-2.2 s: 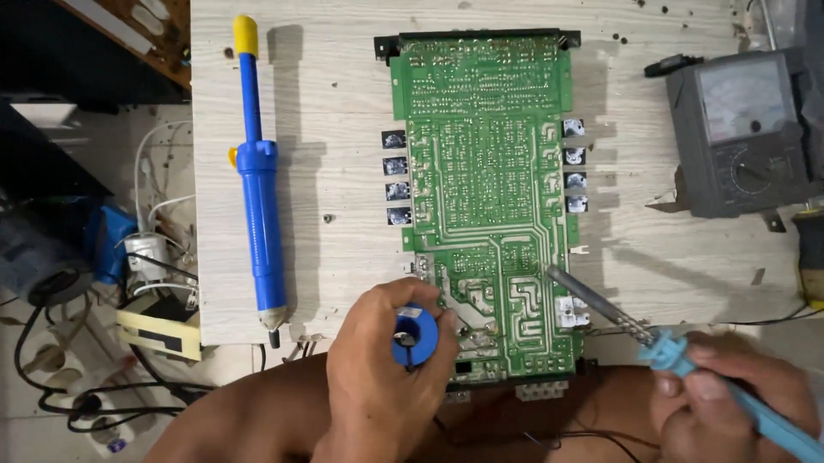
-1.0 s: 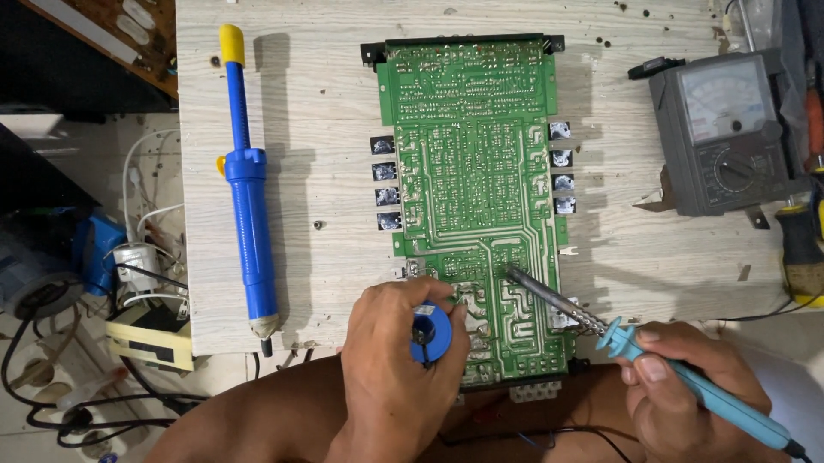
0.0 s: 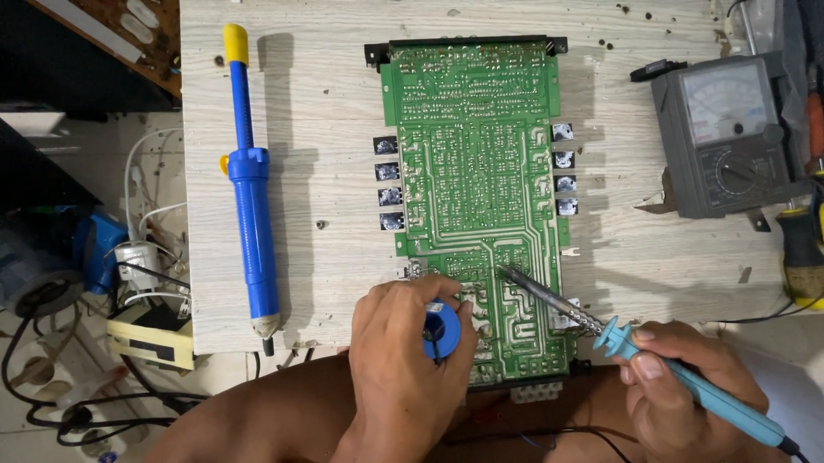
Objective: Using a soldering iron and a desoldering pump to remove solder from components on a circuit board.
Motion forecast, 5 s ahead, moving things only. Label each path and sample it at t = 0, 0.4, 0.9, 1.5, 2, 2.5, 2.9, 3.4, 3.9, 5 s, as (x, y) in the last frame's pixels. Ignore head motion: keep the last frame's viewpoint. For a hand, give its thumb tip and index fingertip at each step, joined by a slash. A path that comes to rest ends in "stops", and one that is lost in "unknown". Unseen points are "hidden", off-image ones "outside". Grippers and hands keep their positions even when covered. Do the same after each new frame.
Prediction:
light blue soldering iron: (623, 343) (623, 343) (639, 348) (728, 340) (797, 357) (796, 390) outside outside outside outside
blue spool of solder wire: (439, 329) (438, 329) (435, 326) (429, 333) (409, 339) (402, 371) outside outside outside (397, 370)
left hand: (466, 315)/(451, 287) (466, 312)/(446, 285) (464, 309)/(442, 280) (462, 315)/(437, 286) (451, 321)/(421, 295) (455, 376)/(423, 327) outside outside outside/(384, 446) (442, 355)/(416, 331)
right hand: (648, 362)/(646, 343) (650, 361)/(649, 344) (669, 364)/(659, 348) (806, 377)/(770, 404) outside (785, 417)/(809, 405) outside outside outside outside

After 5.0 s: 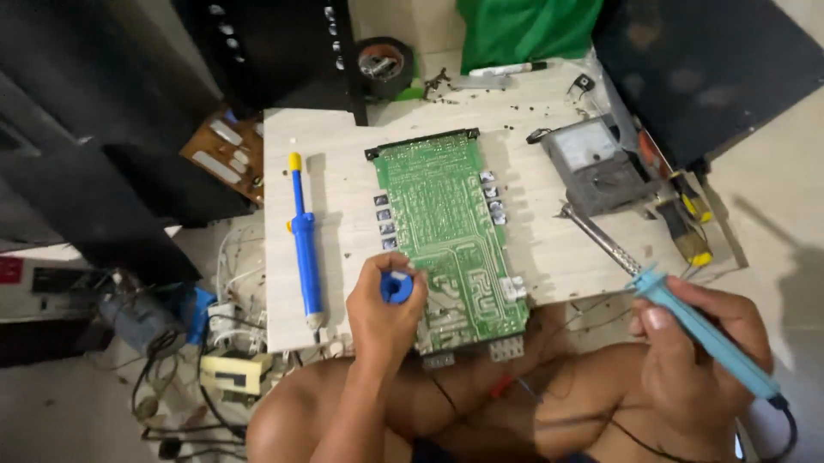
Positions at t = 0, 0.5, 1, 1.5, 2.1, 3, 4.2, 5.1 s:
light blue soldering iron: (654, 286) (599, 306) (575, 330) (563, 320) (561, 316) (633, 295) (577, 329) (563, 319)
blue spool of solder wire: (397, 286) (412, 286) (415, 284) (417, 285) (420, 285) (422, 285) stops
left hand: (423, 276)/(405, 260) (433, 278)/(419, 258) (438, 278)/(423, 255) (440, 280)/(426, 258) stops
right hand: (659, 312)/(673, 297) (609, 328)/(617, 307) (587, 361)/(587, 322) (574, 347)/(576, 310) (569, 338)/(576, 309) (639, 316)/(655, 303) (588, 351)/(594, 320) (572, 345)/(570, 313)

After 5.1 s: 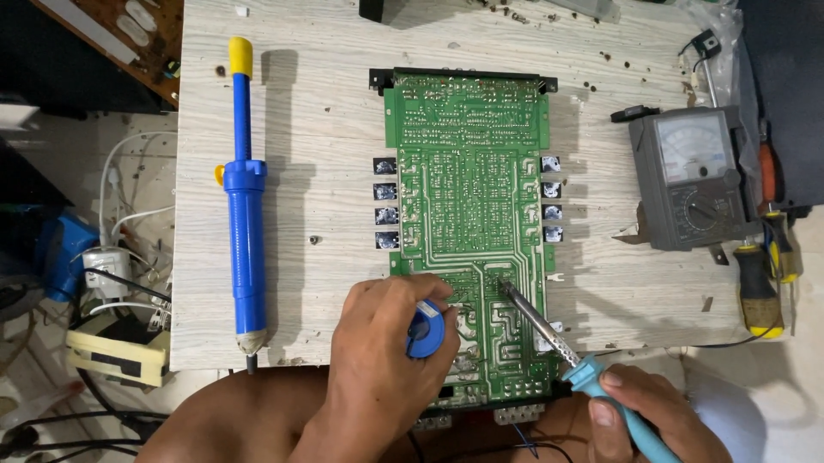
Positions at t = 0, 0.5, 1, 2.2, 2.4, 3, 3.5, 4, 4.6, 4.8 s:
blue spool of solder wire: (424, 329) (418, 326) (423, 329) (429, 331) (431, 331) (432, 330) (435, 331) (433, 328) (440, 330) (440, 330)

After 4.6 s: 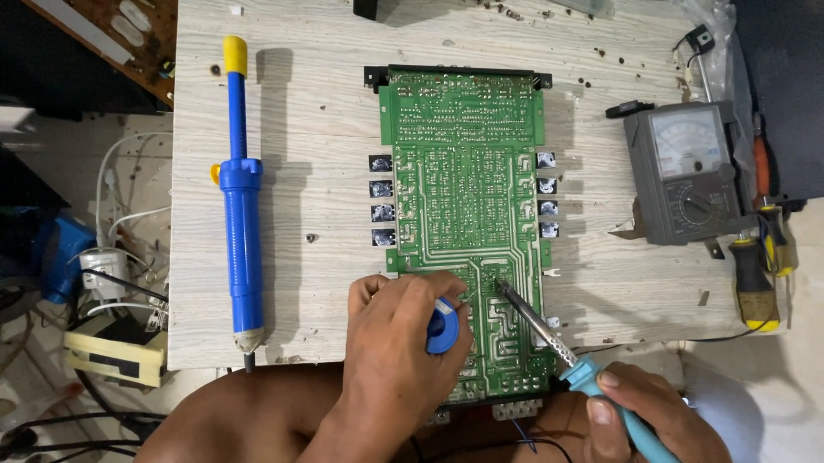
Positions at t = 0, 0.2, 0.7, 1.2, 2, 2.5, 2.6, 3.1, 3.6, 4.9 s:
light blue soldering iron: (586, 378) (585, 378) (606, 389) (726, 419) (600, 385) (587, 378) (586, 378) (629, 387) (739, 422) (760, 424)
blue spool of solder wire: (442, 327) (441, 327) (438, 324) (435, 326) (446, 328) (446, 326) (446, 326) (438, 323) (329, 292) (322, 313)
blue and yellow desoldering pump: (241, 202) (241, 202) (241, 202) (241, 202) (241, 202) (241, 202) (241, 202) (241, 202) (241, 202) outside
left hand: (462, 312)/(453, 289) (463, 312)/(454, 289) (464, 311)/(452, 282) (464, 313)/(451, 281) (471, 312)/(461, 283) (470, 310)/(459, 282) (469, 310)/(461, 283) (463, 308)/(445, 276) (354, 290)/(319, 245) outside
right hand: (594, 412)/(597, 376) (593, 410)/(598, 375) (624, 406)/(612, 400) (686, 430)/(640, 331) (605, 411)/(619, 380) (595, 400)/(610, 375) (594, 403)/(606, 371) (643, 422)/(652, 391) (728, 425)/(739, 407) (776, 453)/(773, 430)

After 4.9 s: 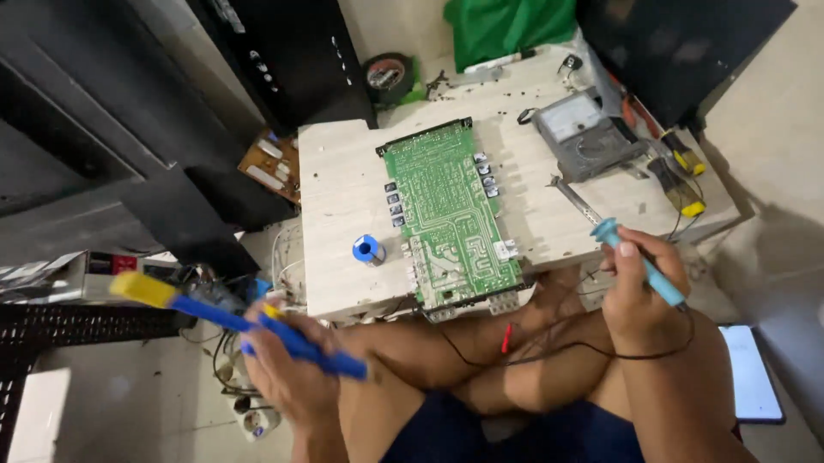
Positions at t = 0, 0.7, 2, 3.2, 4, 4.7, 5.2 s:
light blue soldering iron: (610, 235) (600, 239) (624, 233) (561, 248) (567, 300) (552, 289) (543, 281)
blue and yellow desoldering pump: (264, 329) (268, 364) (402, 339) (355, 148) (358, 152) (364, 159) (364, 156)
left hand: (253, 333)/(284, 296) (264, 377)/(298, 358) (409, 384)/(392, 336) (351, 146)/(380, 130) (351, 152)/(371, 143) (363, 157)/(376, 148) (363, 154)/(378, 148)
right hand: (626, 249)/(622, 237) (623, 251)/(619, 240) (650, 253)/(640, 236) (575, 262)/(581, 246) (584, 300)/(564, 304) (566, 306)/(561, 282) (557, 293)/(563, 269)

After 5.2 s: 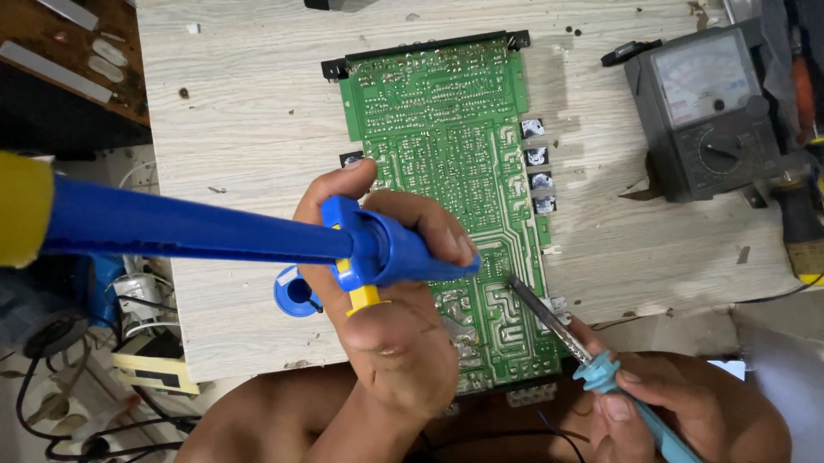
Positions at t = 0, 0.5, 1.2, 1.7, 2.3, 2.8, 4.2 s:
light blue soldering iron: (601, 376) (606, 374) (629, 377) (639, 386) (640, 366) (614, 371) (592, 377)
blue spool of solder wire: (299, 291) (299, 291) (299, 291) (301, 315) (413, 304) (430, 314) (439, 311)
blue and yellow desoldering pump: (332, 243) (136, 211) (268, 260) (267, 247) stops
left hand: (347, 329)/(361, 167) (183, 231)/(134, 191) (263, 258)/(219, 233) (309, 353)/(295, 290) (454, 324)/(442, 299) (441, 316)/(449, 305) (443, 305)/(451, 295)
right hand: (622, 402)/(642, 373) (623, 398)/(641, 384) (641, 392)/(659, 385) (658, 400)/(671, 388) (648, 386)/(663, 374) (626, 395)/(642, 383) (599, 402)/(610, 389)

